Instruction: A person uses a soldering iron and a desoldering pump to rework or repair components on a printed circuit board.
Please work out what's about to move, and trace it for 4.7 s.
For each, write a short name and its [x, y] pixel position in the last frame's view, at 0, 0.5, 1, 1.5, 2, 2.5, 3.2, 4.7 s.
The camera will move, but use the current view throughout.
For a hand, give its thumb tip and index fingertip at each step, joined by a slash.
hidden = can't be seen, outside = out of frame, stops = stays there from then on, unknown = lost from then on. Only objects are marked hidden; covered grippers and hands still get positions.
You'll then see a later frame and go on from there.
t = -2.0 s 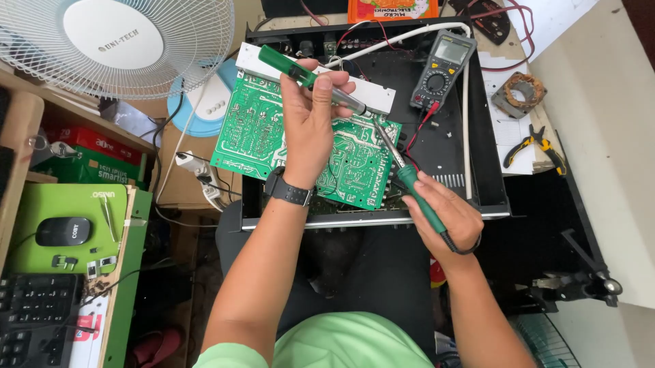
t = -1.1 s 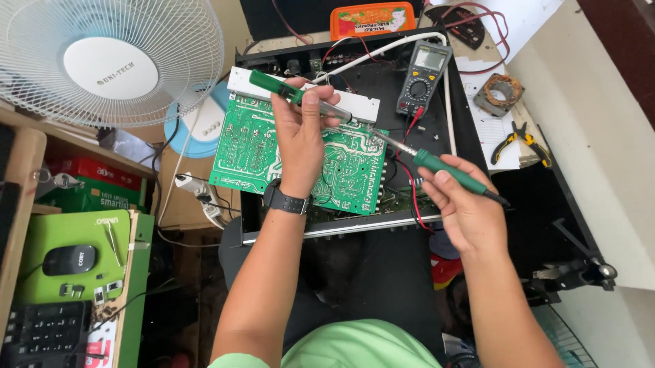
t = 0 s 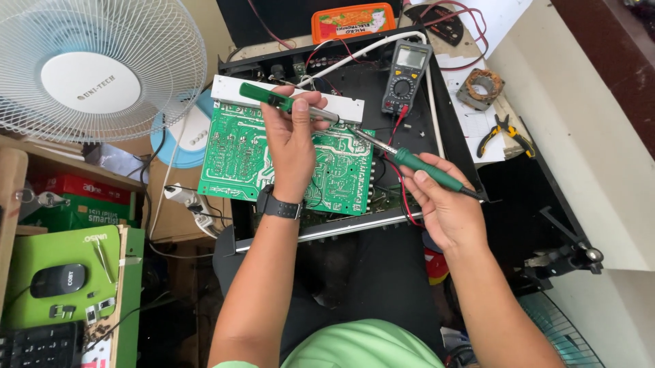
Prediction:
green and silver desoldering pump: [292, 105] [291, 106] [293, 105] [293, 105] [293, 106] [299, 108] [302, 109] [312, 118]
left hand: [298, 101]/[291, 89] [297, 102]/[291, 89] [300, 102]/[293, 90] [298, 102]/[292, 89] [300, 110]/[291, 89] [311, 113]/[297, 90] [304, 112]/[303, 95] [320, 121]/[319, 108]

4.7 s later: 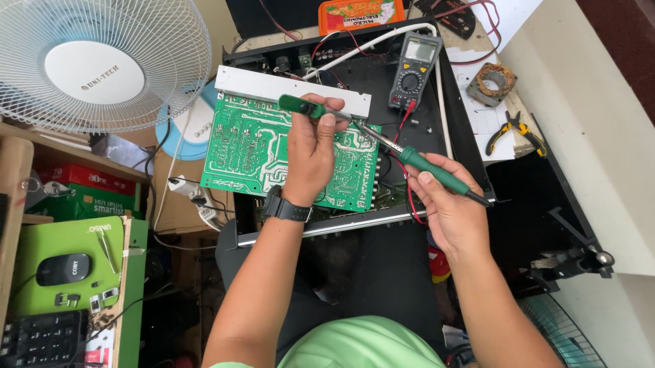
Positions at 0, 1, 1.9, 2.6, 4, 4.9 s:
green-handled soldering iron: [418, 159] [474, 157] [436, 162] [429, 160] [410, 166] [391, 179]
green and silver desoldering pump: [317, 111] [265, 115] [299, 155] [309, 154] [284, 105] [294, 108]
left hand: [325, 114]/[325, 101] [266, 118]/[269, 96] [266, 116]/[299, 174] [297, 117]/[314, 164] [301, 107]/[291, 90] [312, 111]/[302, 93]
right hand: [420, 174]/[426, 156] [496, 161]/[490, 155] [448, 162]/[447, 157] [442, 160]/[441, 154] [412, 179]/[421, 161] [389, 198]/[397, 184]

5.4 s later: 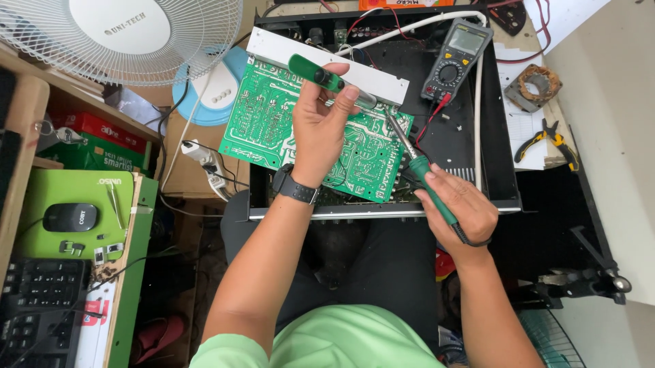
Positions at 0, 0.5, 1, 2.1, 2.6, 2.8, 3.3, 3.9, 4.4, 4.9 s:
green-handled soldering iron: [423, 172] [422, 170] [426, 169] [426, 169] [426, 168] [427, 169] [427, 169] [427, 169] [445, 172] [456, 173]
green and silver desoldering pump: [336, 83] [341, 85] [341, 86] [335, 88] [339, 91] [339, 90] [343, 90] [347, 89] [354, 92] [324, 81]
left hand: [354, 91]/[346, 69] [358, 92]/[350, 71] [358, 90]/[348, 67] [342, 89]/[345, 77] [347, 91]/[350, 80] [348, 91]/[349, 80] [352, 91]/[352, 81] [357, 91]/[357, 82] [367, 95]/[367, 87] [340, 82]/[340, 71]
right hand: [417, 189]/[426, 177] [419, 188]/[425, 177] [422, 187]/[428, 174] [423, 186]/[429, 173] [423, 187]/[431, 173] [423, 187]/[431, 172] [424, 187]/[432, 172] [424, 187]/[430, 173] [443, 189]/[454, 177] [458, 187]/[468, 172]

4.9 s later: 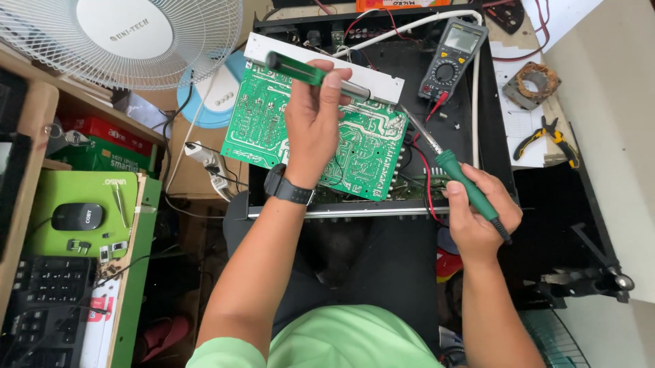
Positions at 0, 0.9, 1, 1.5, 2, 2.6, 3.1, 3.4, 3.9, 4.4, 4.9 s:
green-handled soldering iron: [452, 169] [440, 167] [443, 167] [451, 168] [451, 168] [440, 167] [435, 165] stops
green and silver desoldering pump: [319, 79] [296, 99] [307, 110] [353, 144] [355, 143] [308, 85] [303, 80] [306, 81] [310, 82] stops
left hand: [334, 80]/[335, 69] [243, 69]/[301, 106] [253, 70]/[306, 127] [348, 97]/[351, 163] [355, 110]/[360, 160] [321, 87]/[325, 74] [320, 85]/[319, 67] [324, 86]/[322, 69] [327, 87]/[326, 69] [328, 86]/[326, 70] [332, 87]/[332, 71]
right hand: [455, 182]/[464, 167] [444, 177]/[455, 162] [446, 178]/[457, 163] [457, 174]/[462, 162] [458, 175]/[463, 162] [442, 176]/[454, 162] [437, 176]/[449, 162] [435, 176]/[447, 161] [429, 175]/[437, 163] [435, 174]/[442, 162] [435, 175]/[444, 161]

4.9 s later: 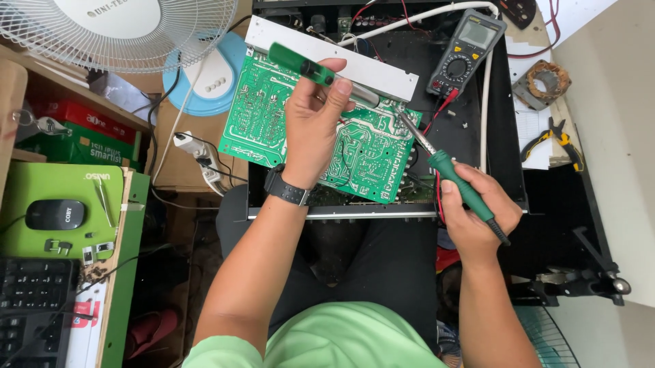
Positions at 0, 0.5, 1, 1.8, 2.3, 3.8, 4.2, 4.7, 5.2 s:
green-handled soldering iron: [447, 170] [447, 169] [452, 165] [454, 165] [453, 165] [452, 166] [450, 166] [487, 170] [478, 172]
green and silver desoldering pump: [325, 77] [328, 78] [332, 78] [328, 81] [338, 86] [352, 92] [356, 92] [325, 97] [318, 99]
left hand: [346, 84]/[344, 65] [349, 86]/[346, 66] [352, 85]/[350, 66] [343, 82]/[345, 74] [349, 87]/[351, 76] [366, 96]/[366, 85] [370, 97]/[371, 88] [339, 97]/[345, 89] [329, 100]/[335, 93]
right hand: [449, 180]/[459, 167] [450, 178]/[458, 165] [457, 172]/[465, 161] [460, 170]/[464, 159] [459, 169]/[466, 160] [459, 173]/[464, 163] [456, 171]/[462, 163] [502, 179]/[499, 170] [493, 181]/[493, 174]

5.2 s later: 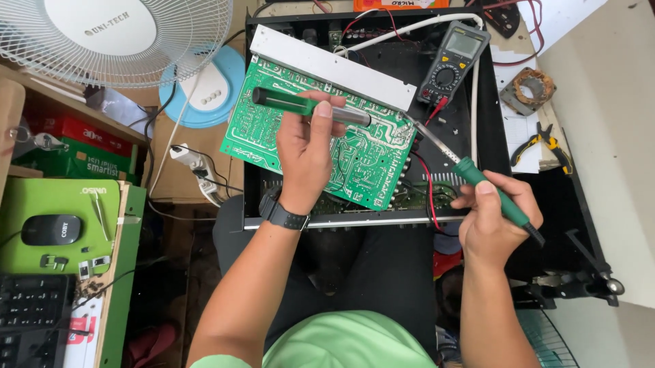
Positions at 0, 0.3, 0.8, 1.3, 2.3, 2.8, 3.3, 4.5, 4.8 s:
green-handled soldering iron: [472, 175] [471, 175] [470, 177] [464, 172] [450, 169] stops
green and silver desoldering pump: [312, 107] [312, 106] [312, 112] [318, 113] [325, 113] [325, 113] [311, 98] [314, 111] [322, 84]
left hand: [324, 109]/[329, 101] [326, 106]/[330, 96] [328, 113]/[333, 101] [333, 115]/[335, 100] [340, 113]/[340, 100] [340, 113]/[339, 100] [314, 95]/[335, 81] [304, 92]/[327, 87] [335, 89]/[327, 68]
right hand: [486, 183]/[486, 177] [485, 184]/[484, 178] [481, 182]/[483, 178] [476, 178]/[479, 173] [454, 176]/[464, 168] stops

